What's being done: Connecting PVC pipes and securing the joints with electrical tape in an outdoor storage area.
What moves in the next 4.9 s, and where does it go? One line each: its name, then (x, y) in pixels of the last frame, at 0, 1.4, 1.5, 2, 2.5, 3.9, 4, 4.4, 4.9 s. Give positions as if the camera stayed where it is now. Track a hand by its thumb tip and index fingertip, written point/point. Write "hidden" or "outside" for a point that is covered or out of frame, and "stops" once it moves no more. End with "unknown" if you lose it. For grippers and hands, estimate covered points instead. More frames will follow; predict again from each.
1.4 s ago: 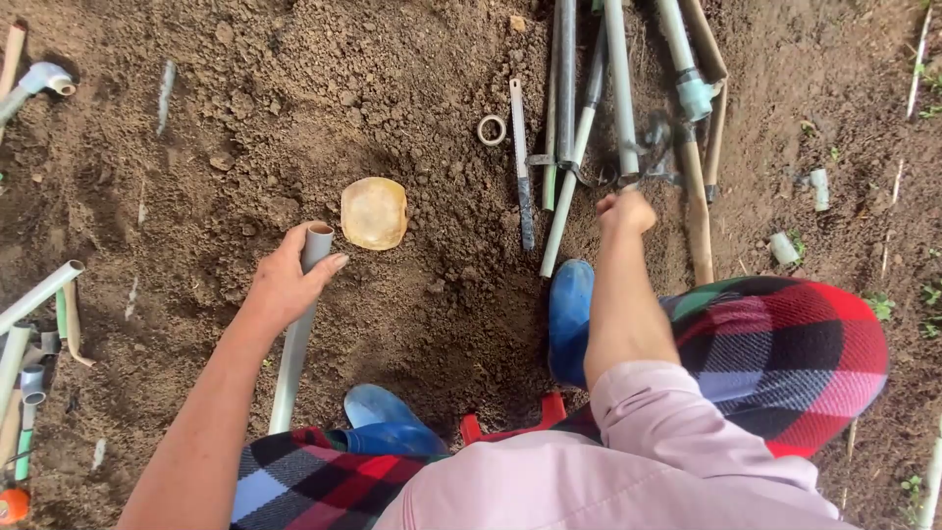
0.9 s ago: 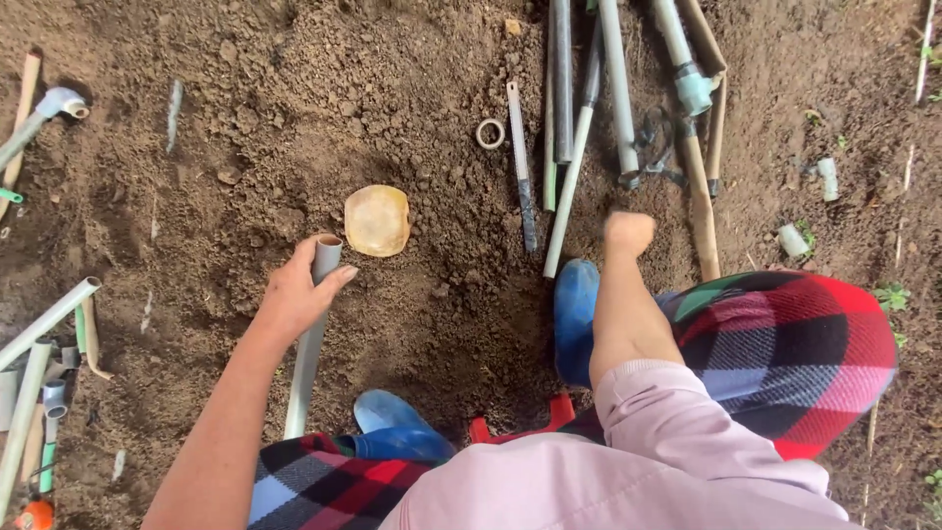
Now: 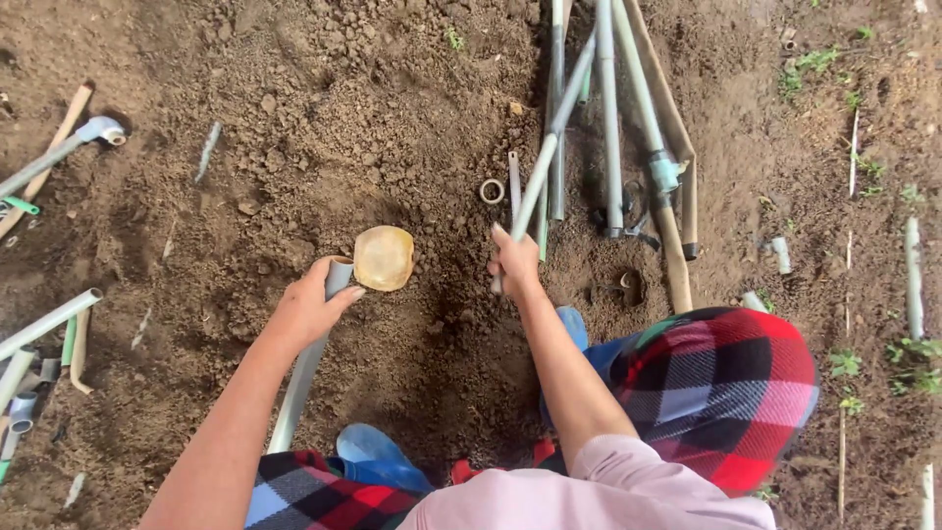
short gray PVC pipe: (303, 371) (322, 370) (324, 375) (336, 384) (341, 390) (420, 301) (418, 302) (396, 291) (348, 388)
long PVC pipe with taped joint: (553, 135) (552, 40) (557, 36) (580, 56) (509, 48) (484, 145) (480, 144) (443, 141) (436, 146)
left hand: (364, 289)/(345, 262) (363, 306)/(351, 286) (366, 310)/(359, 288) (389, 311)/(377, 295) (386, 312)/(373, 294) (433, 297)/(426, 302) (430, 295)/(424, 300) (399, 285)/(397, 291) (388, 268)/(383, 272)
right hand: (497, 229)/(500, 238) (408, 256)/(413, 260) (412, 197)/(417, 208) (442, 164)/(453, 182) (392, 171)/(400, 186) (411, 243)/(420, 254) (408, 241)/(418, 253) (391, 261)/(408, 239) (380, 271)/(398, 242)

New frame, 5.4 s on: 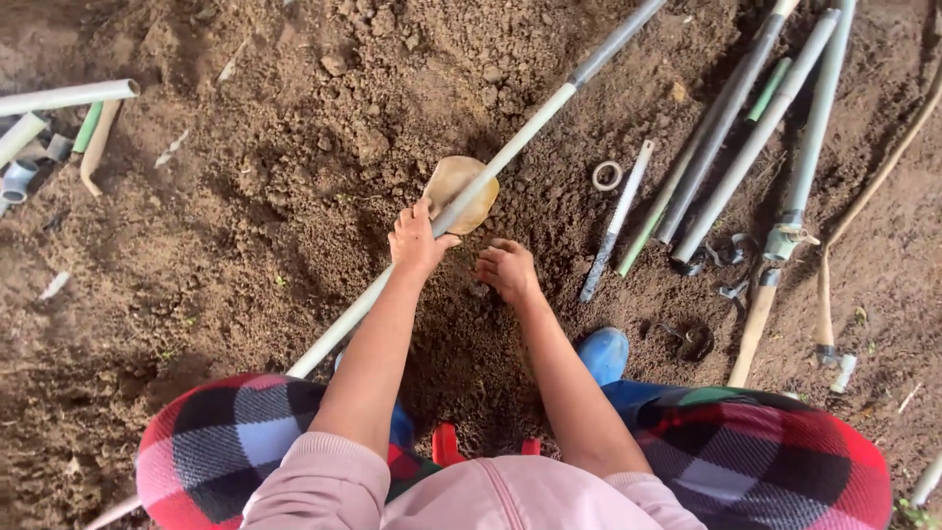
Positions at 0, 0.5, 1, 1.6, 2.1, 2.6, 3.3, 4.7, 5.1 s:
short gray PVC pipe: (364, 302) (342, 317) (423, 243) (368, 301) stops
black tape strip: (689, 266) (689, 266) (689, 266) (692, 261) (702, 227) (515, 254) (452, 272) (451, 264) (449, 260)
left hand: (456, 242)/(428, 204) (427, 236)/(418, 228) (498, 293)/(492, 255) (507, 310)/(489, 280) (511, 309)/(505, 288) (473, 254)/(486, 254) (434, 229)/(433, 232) (417, 222)/(419, 221) (409, 221)/(409, 225)
right hand: (491, 245)/(499, 241) (529, 276)/(531, 271) (611, 261)/(608, 265) (678, 258)/(681, 269) (672, 212)/(669, 216) (518, 242)/(520, 231) (473, 286)/(469, 279) (491, 286)/(493, 285) (503, 280)/(504, 278)

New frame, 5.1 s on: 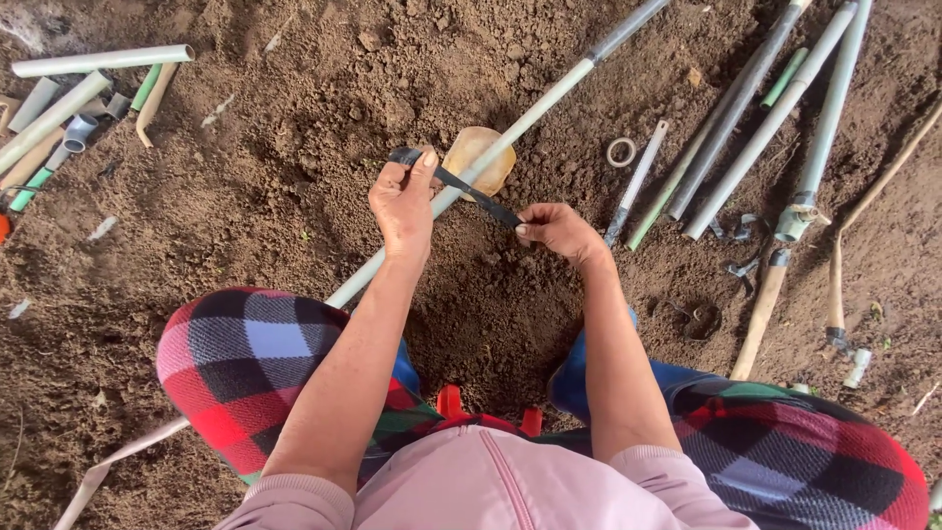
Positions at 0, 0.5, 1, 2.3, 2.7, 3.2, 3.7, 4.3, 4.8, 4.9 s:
black tape strip: (465, 188) (469, 196) (474, 193) (479, 209) (496, 221) (501, 218) (511, 209) (529, 198) (542, 201) (547, 204)
left hand: (430, 149)/(431, 155) (425, 153)/(426, 152) (422, 152)/(422, 154) (398, 167)/(383, 161) (444, 187)/(443, 175) (522, 228)/(511, 205) (508, 213)/(512, 205) (529, 230)/(522, 223) (536, 242)/(532, 239) (535, 248)/(530, 242)
right hand: (515, 230)/(515, 228) (524, 235)/(524, 234) (539, 230)/(539, 228) (559, 231)/(565, 228) (547, 229)/(547, 224) (518, 206)/(519, 202) (526, 198)/(518, 184) (542, 174)/(539, 176) (566, 164)/(559, 164) (576, 157)/(570, 162)

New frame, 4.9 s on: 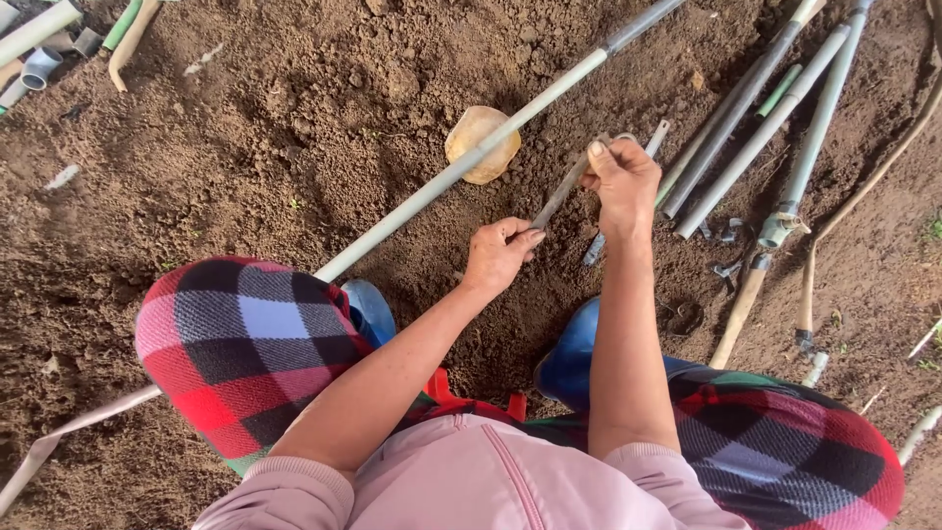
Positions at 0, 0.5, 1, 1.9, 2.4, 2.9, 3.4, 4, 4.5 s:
black tape strip: (562, 190) (595, 205) (577, 194) (521, 175) (521, 176) stops
left hand: (545, 235)/(539, 228) (556, 259)/(553, 255) (538, 242)/(540, 239) (517, 194)/(510, 193) stops
right hand: (598, 145)/(592, 149) (646, 153)/(646, 164) (670, 139)/(607, 153) (529, 183)/(527, 184) (527, 182)/(523, 183) (523, 186)/(519, 186) stops

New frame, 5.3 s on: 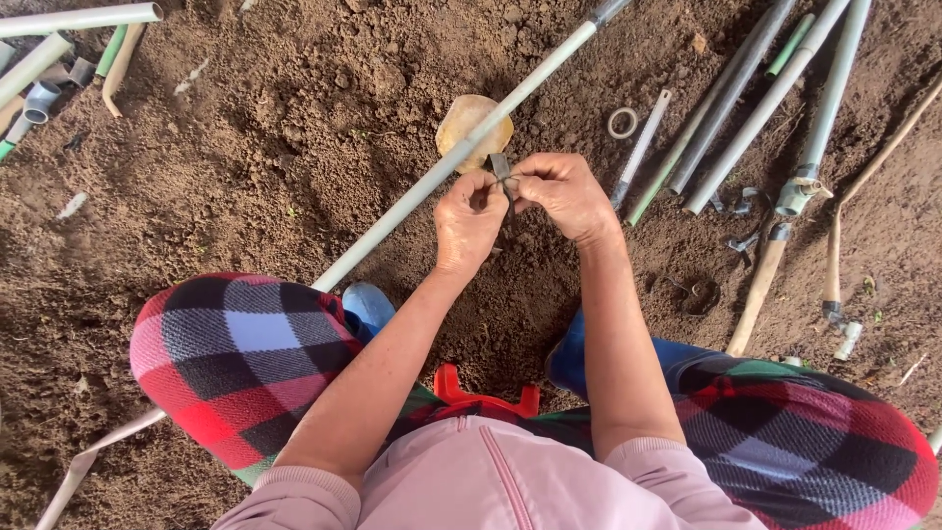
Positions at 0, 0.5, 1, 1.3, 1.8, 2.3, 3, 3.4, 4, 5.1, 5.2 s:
black tape strip: (505, 180) (508, 180) (509, 178) (500, 166) (496, 174) (495, 174) (499, 162) (504, 166) (503, 172) (514, 171) (514, 169)
left hand: (499, 191)/(498, 185) (502, 191)/(502, 185) (506, 186)/(506, 178) (521, 197)/(505, 182) (503, 181)/(494, 180) (501, 177)/(495, 178) (504, 185)/(504, 183) (497, 187)/(497, 182) (491, 187)/(496, 174) (496, 179)/(499, 168) (504, 181)/(503, 173)
right hand: (512, 182)/(506, 180) (511, 178)/(507, 176) (514, 169)/(511, 170) (518, 164)/(514, 165) (511, 180)/(505, 161) (510, 186)/(503, 162) (509, 181)/(508, 161) (515, 184)/(515, 166) (519, 179)/(526, 162) (530, 178)/(538, 162) (527, 182)/(535, 166)

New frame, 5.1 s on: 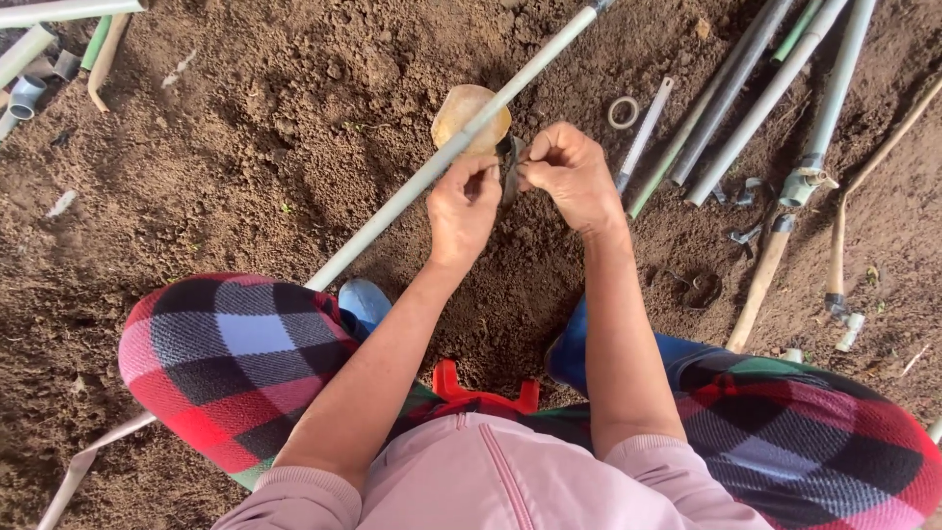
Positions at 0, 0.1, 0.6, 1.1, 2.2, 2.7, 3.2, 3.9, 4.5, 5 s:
black tape strip: (511, 166) (511, 164) (502, 165) (496, 169) (505, 161) (495, 158) (501, 148) (496, 155) stops
left hand: (493, 175)/(496, 164) (501, 177)/(499, 169) (491, 184)/(495, 179) (490, 189)/(490, 188) (495, 177)/(496, 173) (494, 180)/(494, 178) (498, 172)/(500, 163) (484, 179)/(487, 172) (486, 179)/(492, 173) (494, 169)/(494, 160)
right hand: (528, 174)/(536, 157) (525, 177)/(533, 161) (513, 178)/(513, 170) (512, 186)/(513, 171) (517, 179)/(520, 166) (517, 174)/(512, 161) (517, 162)/(530, 156) (509, 169)/(518, 162) (505, 173)/(520, 165) (514, 164)/(528, 160)

